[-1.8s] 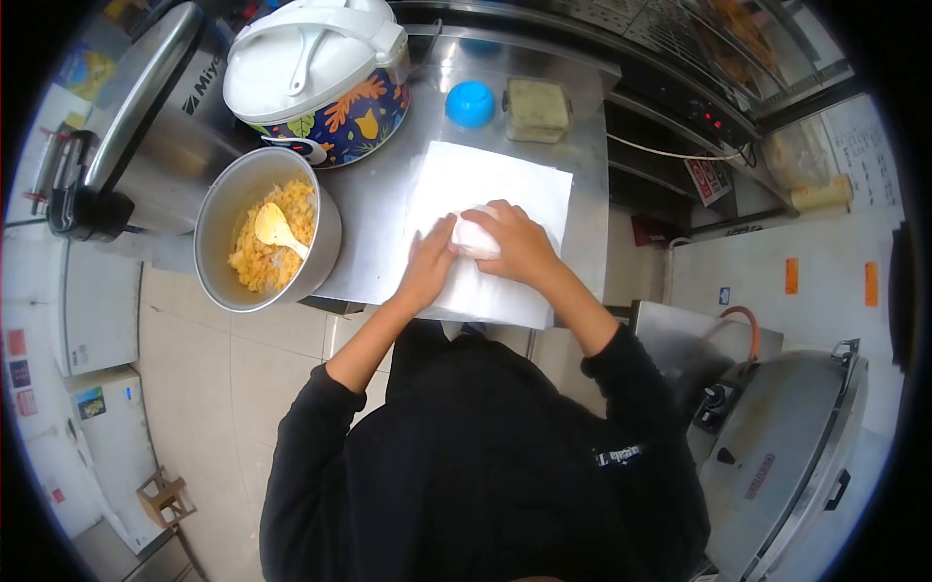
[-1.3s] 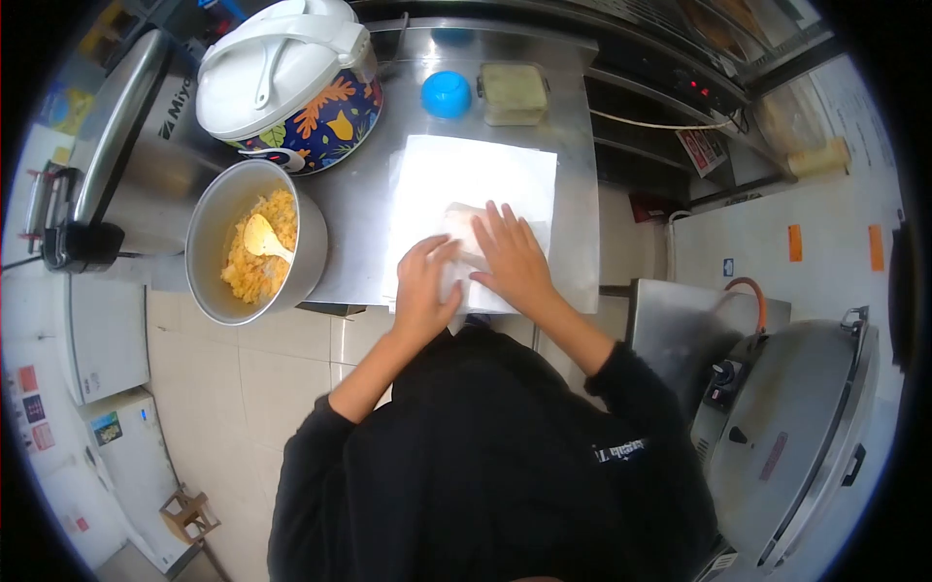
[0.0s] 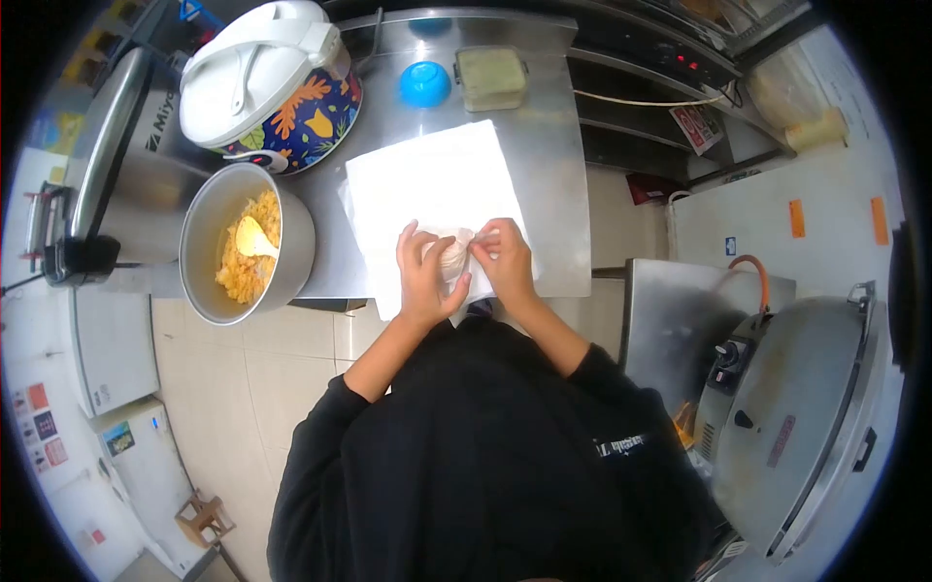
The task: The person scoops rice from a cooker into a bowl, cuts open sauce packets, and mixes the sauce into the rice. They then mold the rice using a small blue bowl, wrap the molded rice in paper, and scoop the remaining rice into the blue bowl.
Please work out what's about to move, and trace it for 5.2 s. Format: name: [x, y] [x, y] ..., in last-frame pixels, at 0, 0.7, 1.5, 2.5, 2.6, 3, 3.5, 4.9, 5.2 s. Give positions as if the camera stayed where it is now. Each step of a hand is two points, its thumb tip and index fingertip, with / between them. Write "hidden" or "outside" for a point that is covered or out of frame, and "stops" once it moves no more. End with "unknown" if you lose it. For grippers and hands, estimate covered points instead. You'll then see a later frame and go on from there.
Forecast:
paper-wrapped rice ball: [451, 255] [421, 248] outside hidden hidden hidden hidden hidden hidden
metal rice pot: [246, 243] [246, 243] [246, 243] [246, 243] [240, 243] [221, 382] [262, 326] [251, 322] [252, 333]
left hand: [467, 273]/[451, 241] [400, 265]/[391, 230] [394, 250]/[388, 220] [218, 320]/[199, 326] [208, 303]/[209, 301] [235, 431]/[242, 417] [245, 365]/[252, 356] [232, 355]/[237, 343] [237, 370]/[245, 364]
right hand: [476, 243]/[483, 226] [420, 277]/[435, 218] outside [244, 216]/[265, 196] [261, 234]/[274, 212] [229, 366]/[228, 343] [225, 240]/[214, 232] [217, 306]/[202, 301] [241, 367]/[233, 364]

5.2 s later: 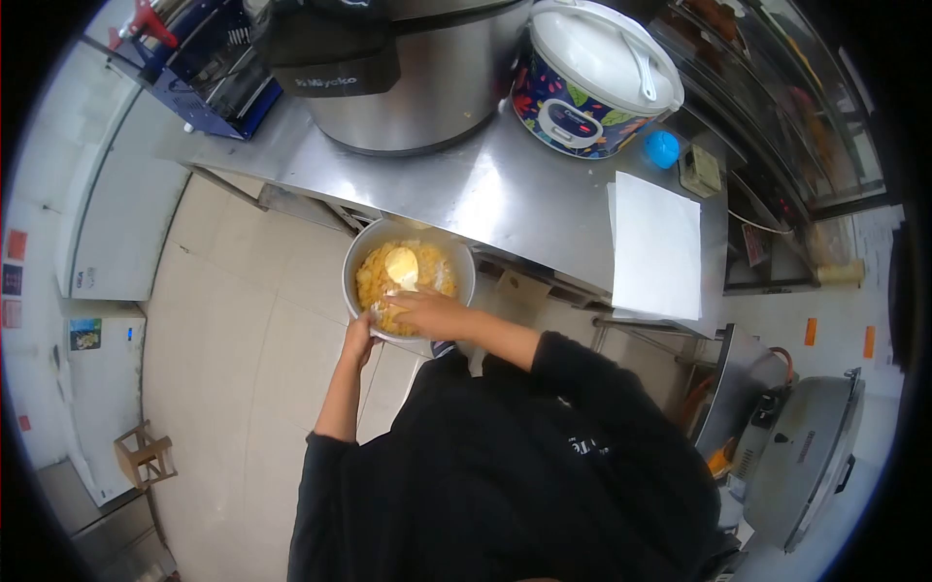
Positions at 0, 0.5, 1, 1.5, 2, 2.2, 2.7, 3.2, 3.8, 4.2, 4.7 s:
metal rice pot: [409, 279] [410, 297] [552, 195] stops
white rice paddle: [405, 274] [405, 274] [405, 274] [405, 274] [535, 196] [532, 194] [540, 156] [543, 188] [547, 215] [588, 167] [557, 137]
small blue bowl: [661, 148] [661, 148] [658, 144] [617, 197] [414, 267] [433, 265] [448, 281] [477, 275] [472, 276] [452, 182] [522, 181]
left hand: [370, 315]/[378, 312] [352, 367]/[360, 352] [506, 235]/[504, 234] [523, 229]/[529, 206] [372, 233]/[424, 226] [389, 229]/[435, 229] [412, 234]/[451, 234] [447, 215]/[470, 207] [444, 217]/[478, 221] [423, 145]/[452, 147] [507, 132]/[532, 146]
right hand: [411, 313]/[397, 305] [584, 260]/[577, 246] [675, 165]/[677, 147] [663, 233]/[646, 151] [556, 235]/[557, 228] [552, 234]/[552, 228] [578, 172]/[565, 158] [567, 189]/[567, 193] [558, 228]/[553, 231] [631, 171]/[620, 172] [609, 157]/[606, 154]

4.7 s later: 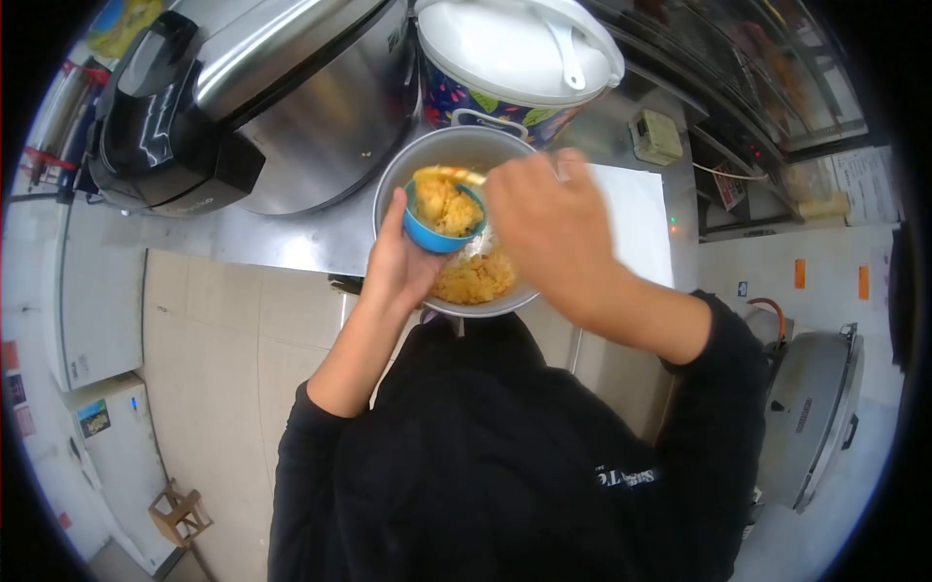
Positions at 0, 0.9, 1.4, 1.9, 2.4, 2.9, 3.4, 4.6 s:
white rice paddle: [457, 176] [479, 166] [504, 250] [474, 252] [498, 186] [491, 209] [462, 218] [465, 270]
small blue bowl: [443, 214] [413, 190] [404, 196] [388, 178] [452, 211] [443, 197] [403, 208] [399, 213]
left hand: [398, 186]/[438, 183] [364, 165]/[405, 158] [353, 171]/[401, 165] [332, 156]/[393, 145] [415, 188]/[446, 182] [407, 177]/[442, 170] [354, 186]/[400, 174] [350, 193]/[399, 181]
right hand: [519, 199]/[516, 194] [503, 193]/[503, 188] [533, 245]/[536, 248] [518, 247]/[507, 246] [540, 201]/[542, 196] [541, 277]/[533, 232] [483, 224]/[475, 216] [501, 271]/[499, 266]

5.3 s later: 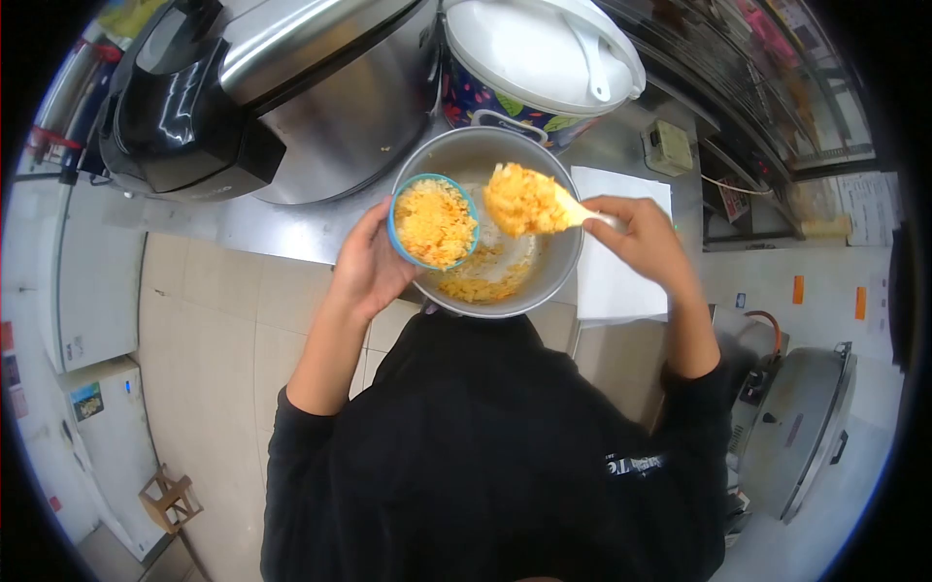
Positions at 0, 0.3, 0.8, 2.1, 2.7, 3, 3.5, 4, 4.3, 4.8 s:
white rice paddle: [542, 204] [518, 199] [520, 172] [495, 212] [486, 175] [521, 203] [469, 267] [500, 233] [532, 178] [502, 206]
small blue bowl: [434, 223] [487, 212] [469, 205] [410, 193] [409, 190] [405, 194] [406, 197] [388, 192] [455, 209] [476, 218]
left hand: [386, 194]/[429, 187] [452, 191]/[476, 185] [435, 178]/[474, 170] [363, 171]/[410, 163] [362, 169]/[407, 160] [359, 174]/[404, 165] [360, 176]/[407, 165] [341, 176]/[391, 163] [415, 181]/[455, 176] [443, 191]/[475, 186]
right hand: [589, 226]/[582, 210] [557, 248]/[552, 217] [573, 247]/[557, 203] [528, 232]/[520, 228] [523, 206]/[524, 205] [549, 223]/[553, 228] [505, 273]/[492, 265] [555, 241]/[537, 233] [590, 212]/[575, 189] [547, 276]/[536, 230]

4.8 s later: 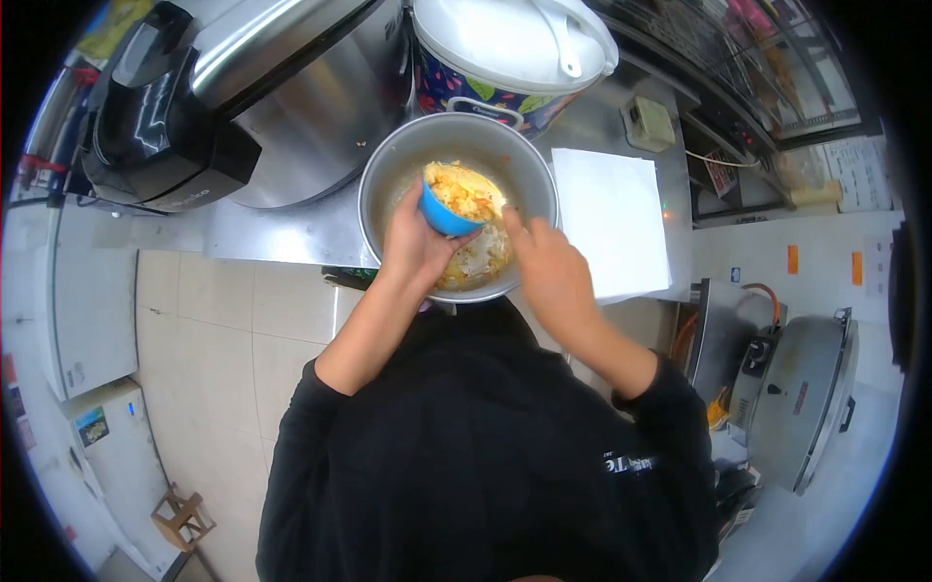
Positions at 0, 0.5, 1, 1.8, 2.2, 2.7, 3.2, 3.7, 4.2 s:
white rice paddle: [479, 189] [476, 200] [504, 155] [437, 164] [462, 183] [477, 214] [464, 170] [493, 194] [439, 259]
small blue bowl: [454, 204] [455, 201] [438, 188] [370, 165] [382, 177] [379, 182] stops
left hand: [419, 179]/[451, 172] [418, 181]/[458, 171] [394, 159]/[435, 153] [326, 156]/[379, 140] [331, 162]/[384, 149] [334, 169]/[386, 156] [336, 164]/[388, 150] [338, 167]/[390, 155] [342, 169]/[392, 157]
right hand: [531, 256]/[515, 210] [542, 254]/[508, 210] [549, 228]/[529, 183] [472, 192]/[470, 188] [491, 206]/[484, 203] [492, 220]/[493, 218] [495, 186]/[498, 188] [524, 214]/[527, 220] [485, 266]/[479, 260]

